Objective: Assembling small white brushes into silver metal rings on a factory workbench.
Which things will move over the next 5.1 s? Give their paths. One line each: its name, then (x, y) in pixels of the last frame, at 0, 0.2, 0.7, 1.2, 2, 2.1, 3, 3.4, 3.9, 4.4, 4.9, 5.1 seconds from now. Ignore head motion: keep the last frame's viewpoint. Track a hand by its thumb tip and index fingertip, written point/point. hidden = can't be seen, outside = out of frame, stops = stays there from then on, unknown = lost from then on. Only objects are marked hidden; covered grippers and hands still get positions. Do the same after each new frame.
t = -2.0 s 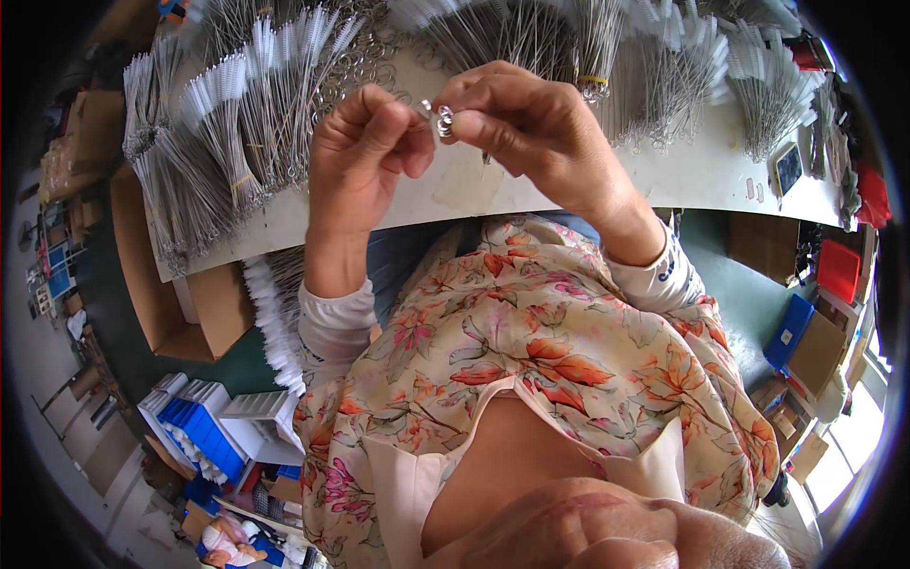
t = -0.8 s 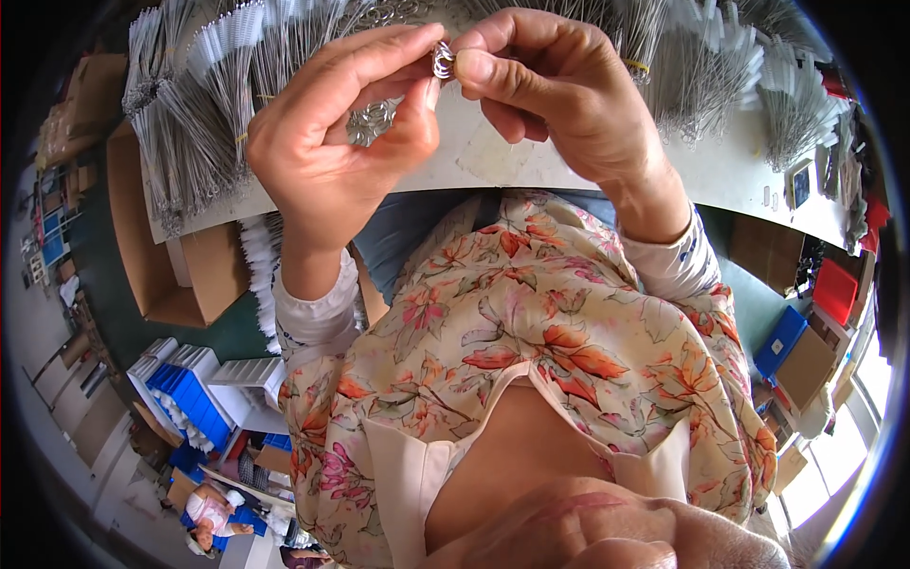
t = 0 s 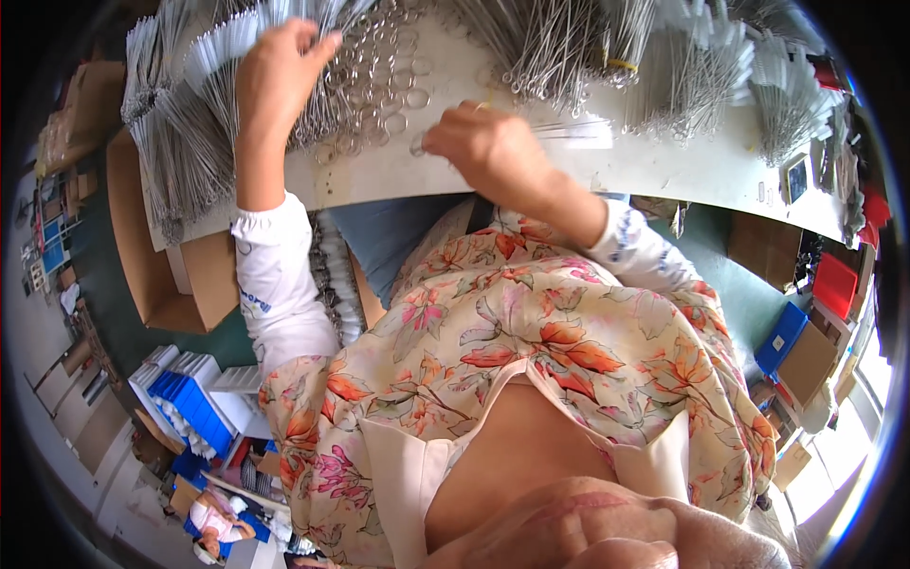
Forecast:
silver split ring: (418, 148) (414, 155) (414, 155) (414, 155) (414, 155) (414, 155) hidden hidden hidden (417, 151) (414, 144) (441, 168)
bunch of white wire brushes: (557, 134) (514, 149) (514, 149) (514, 149) (514, 149) (514, 149) (514, 149) (514, 149) (519, 146) (523, 144) (443, 158) (464, 168)
bunch of white wire brushes: hidden hidden outside (153, 150) (133, 153) (153, 153) (427, 89) (549, 39) (504, 141) (733, 203) (459, 178) (485, 186)
left hand: (336, 39)/(319, 32) (326, 49)/(312, 51) (298, 31)/(293, 37) (176, 162)/(174, 166) (156, 155)/(156, 145) (163, 151)/(168, 138) (517, 16)/(521, 2) (551, 156)/(536, 12) (509, 174)/(505, 118) (409, 153)/(400, 149) (398, 150)/(410, 138) (426, 159)/(447, 150)
right hand: (444, 152)/(440, 147) (460, 99)/(456, 95) outside (732, 8)/outside (795, 83)/(792, 81) (780, 86)/(780, 87) (618, 21)/outside (584, 46)/(554, 56) (520, 147)/(515, 158) (649, 166)/(646, 157) (473, 179)/(465, 174) (494, 181)/(485, 191)

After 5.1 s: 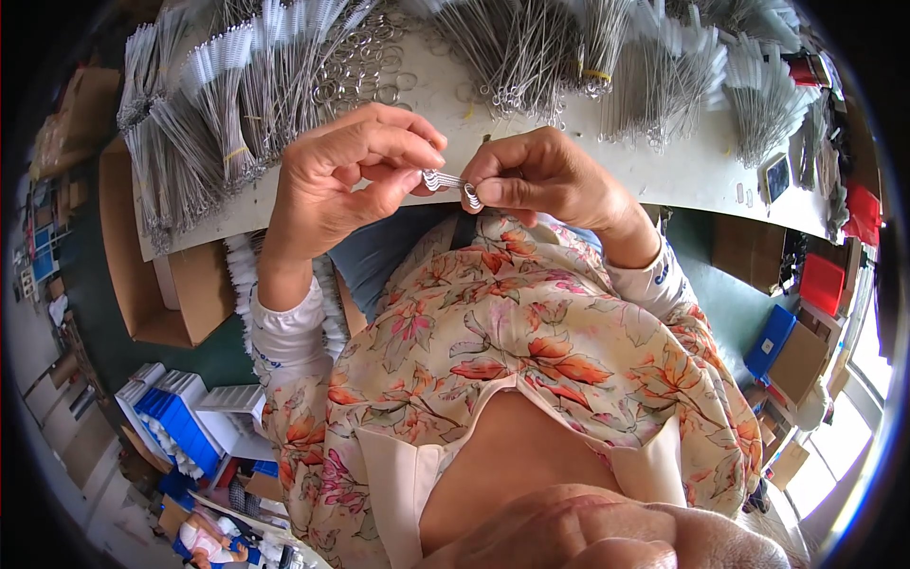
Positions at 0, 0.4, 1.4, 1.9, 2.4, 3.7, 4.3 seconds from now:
silver split ring: (428, 175) (460, 135) (423, 111) (402, 97) hidden hidden hidden
bunch of white wire brushes: (449, 181) (490, 165) (466, 152) (423, 157) (268, 204) hidden hidden
bunch of white wire brushes: (471, 196) (488, 122) (441, 111) (415, 120) (244, 248) hidden hidden
left hand: (413, 169)/(434, 159) (446, 140)/(452, 95) (406, 100)/(413, 98) (355, 95)/(386, 87) (162, 169)/(187, 157) (193, 12)/(191, 21) (197, 12)/(194, 20)
right hand: (480, 191)/(470, 202) (506, 126)/(486, 131) (458, 120)/(448, 107) (435, 130)/(423, 115) (407, 133)/(406, 128) outside outside

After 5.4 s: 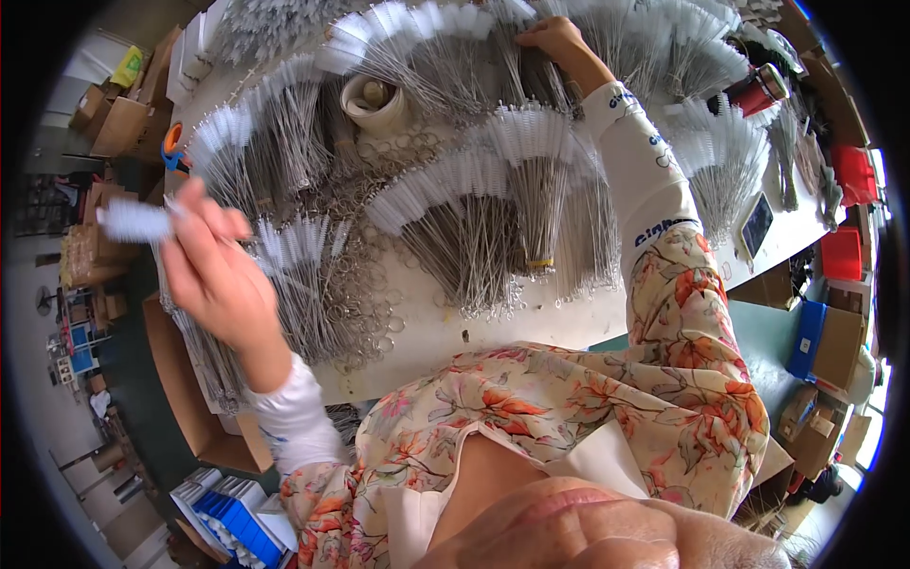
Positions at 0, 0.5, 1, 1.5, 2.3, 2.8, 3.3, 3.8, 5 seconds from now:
bunch of white wire brushes: (149, 220) (371, 277) (323, 251) (317, 264) (371, 223) (456, 294) (482, 356) (491, 297) (384, 341)
silver split ring: hidden hidden hidden hidden hidden hidden hidden (398, 270) (387, 324)
left hand: (177, 220)/(196, 180) (383, 292)/(397, 272) (346, 275)/(369, 260) (337, 288)/(359, 274) (406, 243)/(397, 226) (451, 315)/(448, 301) (466, 374)/(461, 362) (392, 294)/(389, 291) (370, 357)/(361, 344)
right hand: (513, 37)/(525, 34) (650, 5)/(645, 8) (633, 25)/(642, 23) (635, 42)/(645, 40) (450, 233)/(416, 205) (514, 286)/(512, 280) (480, 361)/(485, 365) (480, 320)/(478, 311) (383, 367)/(385, 360)

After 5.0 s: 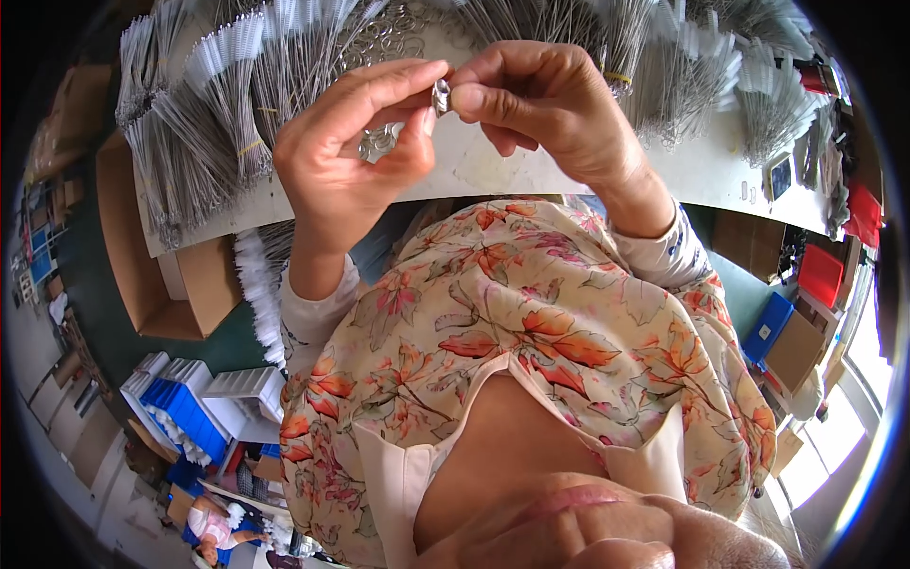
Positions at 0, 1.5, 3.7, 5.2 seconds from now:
bunch of white wire brushes: (444, 98) (530, 160) stops
silver split ring: (435, 97) (410, 169) (410, 169) hidden
bunch of white wire brushes: hidden outside (120, 50) (504, 91)
left hand: (422, 108)/(431, 63) outside (126, 94)/(133, 78) (560, 196)/(573, 2)
right hand: (458, 107)/(451, 110) outside (783, 93)/(783, 90) (522, 87)/(508, 92)

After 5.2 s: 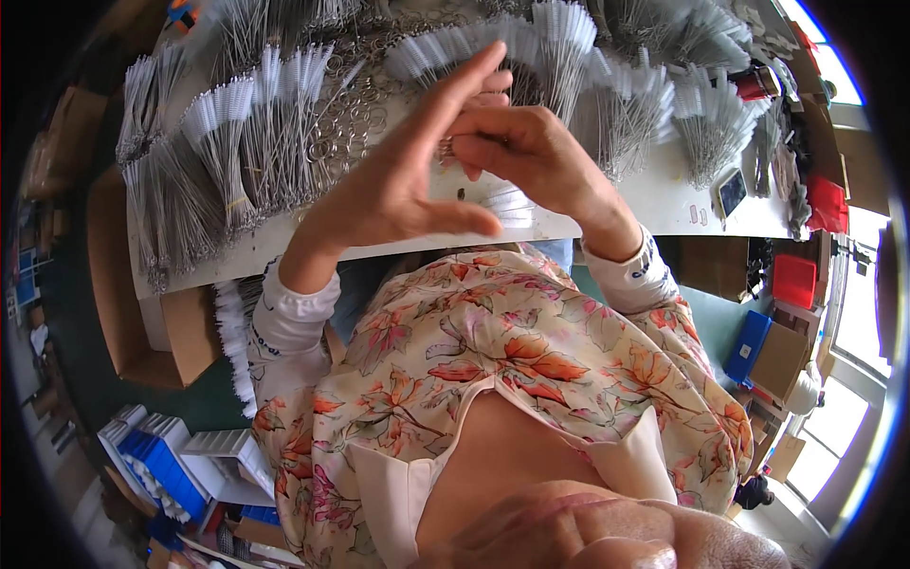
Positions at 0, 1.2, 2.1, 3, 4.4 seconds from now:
bunch of white wire brushes: (498, 208) (400, 199) (421, 165) (406, 182) hidden
silver split ring: hidden (384, 191) (416, 97) (381, 127) hidden
bunch of white wire brushes: (448, 151) (412, 212) (420, 120) (409, 128) hidden
left hand: (497, 232)/(493, 69) (372, 192)/(387, 177) (393, 112)/(411, 74) (379, 114)/(400, 107) (332, 305)/(327, 302)
right hand: (462, 146)/(452, 152) (422, 213)/(416, 213) (433, 122)/(424, 116) (430, 130)/(417, 129) (394, 212)/(388, 209)

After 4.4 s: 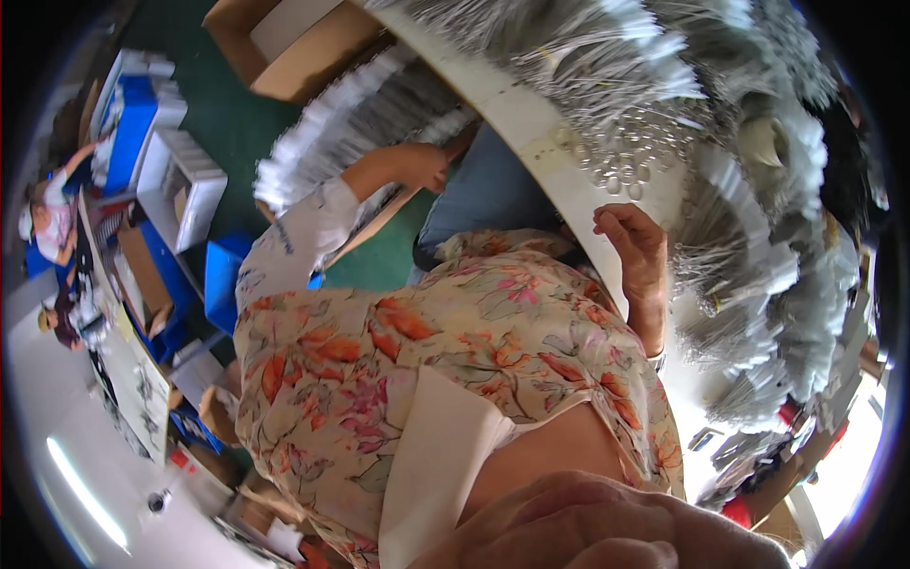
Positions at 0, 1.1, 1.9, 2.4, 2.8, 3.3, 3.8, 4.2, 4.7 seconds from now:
bunch of white wire brushes: hidden hidden hidden hidden hidden hidden hidden (738, 71) (757, 6)
left hand: (439, 189)/(436, 181) outside outside outside outside outside outside (727, 59)/(708, 40) (737, 17)/(725, 15)
right hand: (605, 220)/(600, 211) (798, 151)/(801, 150) (832, 240)/(827, 242) (794, 242)/(792, 245) (800, 246)/(796, 245) (803, 251)/(800, 248) (842, 309)/(841, 301) (830, 326)/(827, 322) (825, 306)/(826, 308)

